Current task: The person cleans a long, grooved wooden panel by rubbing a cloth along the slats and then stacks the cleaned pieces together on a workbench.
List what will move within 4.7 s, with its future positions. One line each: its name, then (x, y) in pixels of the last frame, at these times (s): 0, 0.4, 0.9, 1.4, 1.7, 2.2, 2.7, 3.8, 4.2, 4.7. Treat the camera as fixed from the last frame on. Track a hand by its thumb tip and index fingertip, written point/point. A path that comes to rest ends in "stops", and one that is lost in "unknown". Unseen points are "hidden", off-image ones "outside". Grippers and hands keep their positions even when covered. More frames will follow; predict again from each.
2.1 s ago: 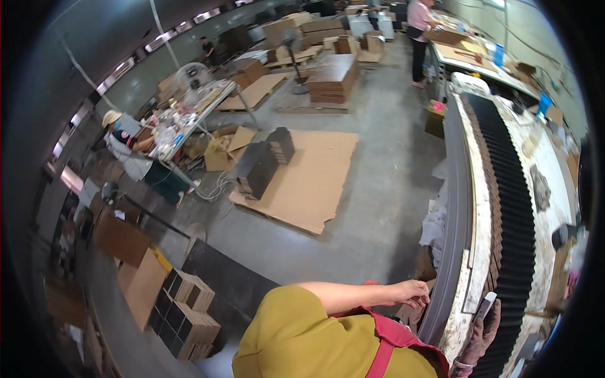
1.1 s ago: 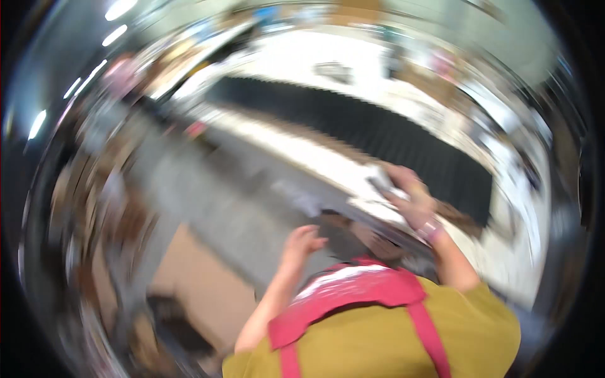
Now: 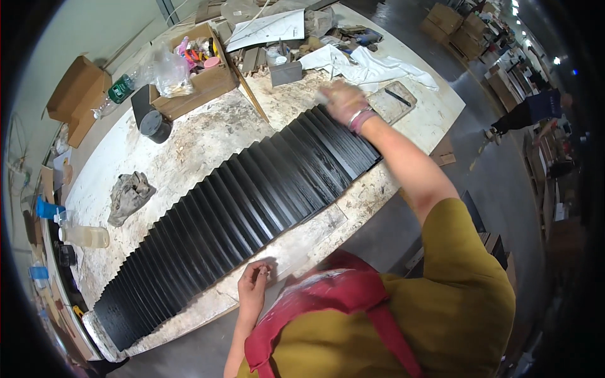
small grey sanding block: (326, 95) (333, 86) (365, 156) (269, 221) (393, 147) (262, 173) (279, 122) (211, 203) (310, 195) (312, 201)
left hand: (265, 269)/(268, 265) (276, 258)/(278, 255) (306, 248)/(305, 240) (262, 261)/(266, 257) (264, 262)/(267, 257) (249, 280)/(251, 276) (221, 299)/(224, 295) (213, 300)/(218, 297) (209, 297)/(213, 296) (203, 309)/(206, 305)
right hand: (327, 98)/(321, 90) (334, 96)/(325, 89) (364, 166)/(370, 141) (277, 217)/(273, 213) (382, 157)/(383, 148) (274, 180)/(278, 173) (277, 127)/(275, 122) (228, 206)/(224, 201) (312, 211)/(304, 194) (320, 212)/(318, 189)

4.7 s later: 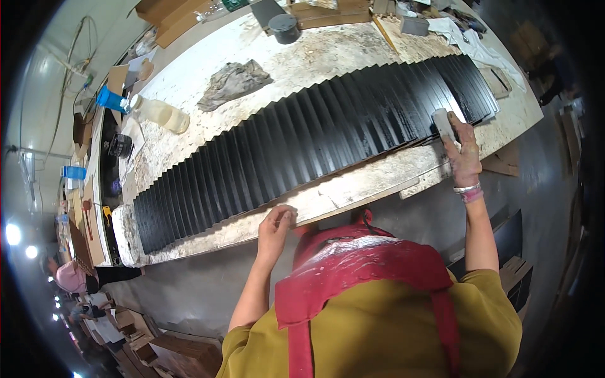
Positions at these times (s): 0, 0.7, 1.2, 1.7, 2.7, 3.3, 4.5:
small grey sanding block: (443, 125) (217, 134) (198, 144) (135, 178) (132, 139) hidden hidden
left hand: (289, 213)/(292, 210) (226, 238)/(229, 234) (216, 245)/(217, 239) (171, 258)/(170, 254) (166, 257)/(159, 248) (165, 257)/(164, 250) (236, 64)/(233, 56)
right hand: (447, 137)/(451, 115) (227, 137)/(217, 124) (207, 143)/(199, 135) (136, 182)/(134, 172) (133, 145)/(137, 133) (151, 175)/(143, 158) (326, 294)/(337, 285)

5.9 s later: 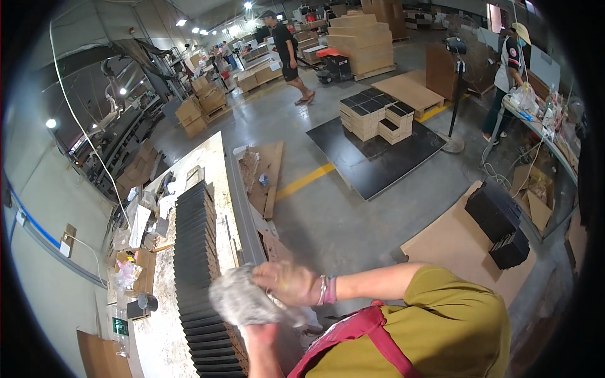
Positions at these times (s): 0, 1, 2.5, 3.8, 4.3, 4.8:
dirty grey cloth rag: (248, 298) (305, 336) outside outside outside outside
left hand: (242, 290)/(251, 276) (304, 322)/(304, 314) outside outside outside outside
right hand: (274, 294)/(258, 278) (320, 309)/(298, 299) outside outside outside outside

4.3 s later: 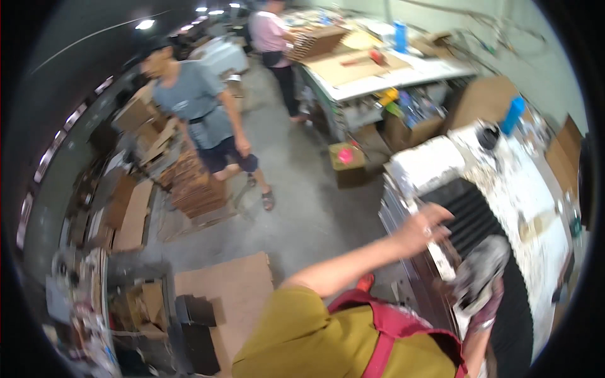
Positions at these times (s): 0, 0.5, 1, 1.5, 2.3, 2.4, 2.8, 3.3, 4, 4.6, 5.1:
dirty grey cloth rag: (480, 272) (512, 205) (462, 186) (492, 185) (489, 191) (481, 197) (451, 213) (489, 209) (515, 204) (485, 222) (468, 232)
left hand: (443, 233)/(445, 218) (416, 232)/(426, 194) (412, 227)/(423, 205) (412, 226)/(426, 204) (418, 227)/(430, 203) (418, 227)/(430, 201) (418, 218)/(429, 200) (436, 242)/(451, 221) (433, 248)/(452, 235) (472, 208)/(483, 205) (475, 209)/(484, 207)
right hand: (501, 278)/(485, 261) (520, 202)/(521, 191) (464, 193)/(456, 181) (487, 185)/(483, 184) (490, 194)/(488, 190) (477, 201)/(477, 196) (439, 215)/(437, 210) (497, 217)/(488, 202) (505, 202)/(502, 201) (478, 219)/(482, 218) (464, 239)/(463, 232)

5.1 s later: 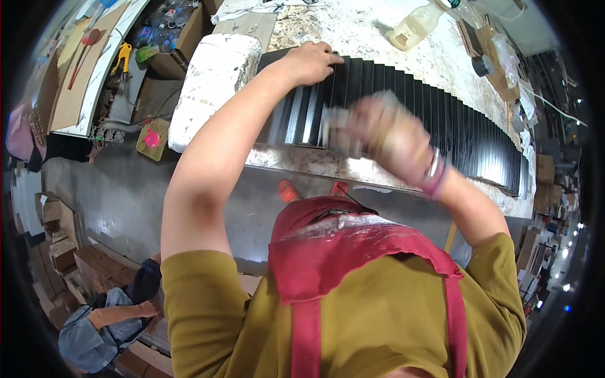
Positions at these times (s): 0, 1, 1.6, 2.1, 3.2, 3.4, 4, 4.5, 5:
dirty grey cloth rag: (357, 125) (355, 133) (370, 72) (372, 31) (409, 118) (412, 106) (431, 94) (463, 80) (399, 158)
left hand: (332, 70)/(342, 57) (325, 96)/(331, 93) (370, 80)/(384, 65) (382, 29)/(374, 13) (395, 101)/(414, 90) (390, 105)/(410, 103) (420, 93)/(432, 83) (459, 79)/(456, 72) (424, 113)/(441, 107)
right hand: (359, 139)/(351, 131) (361, 137)/(363, 105) (340, 177)/(345, 131) (345, 171)/(346, 131) (387, 128)/(408, 103) (356, 136)/(382, 113) (376, 137)/(407, 122) (405, 136)/(438, 128) (389, 182)/(408, 153)

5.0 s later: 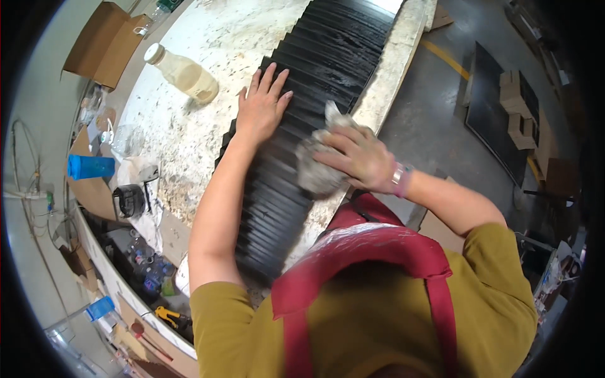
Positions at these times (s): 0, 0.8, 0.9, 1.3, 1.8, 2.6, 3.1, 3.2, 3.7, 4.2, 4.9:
dirty grey cloth rag: (326, 159) (401, 96) (381, 80) (305, 60) (268, 40) (274, 16) (347, 68) (382, 94) (373, 51) (356, 17) outside
left hand: (287, 95)/(284, 70) (333, 99)/(320, 58) (362, 97)/(348, 54) (284, 65)/(280, 43) (263, 44)/(257, 34) (275, 12)/(267, 8) (308, 42)/(305, 23) (309, 41)/(306, 23) (305, 46)/(302, 26) (343, 17)/outside outside
right hand: (349, 175)/(324, 152) (417, 93)/(400, 85) (395, 98)/(377, 81) (317, 99)/(316, 64) (318, 97)/(314, 64) (332, 77)/(333, 37) (351, 85)/(332, 75) (388, 102)/(372, 93) (378, 62)/(365, 57) (380, 24)/(370, 3) (350, 46)/(347, 16)

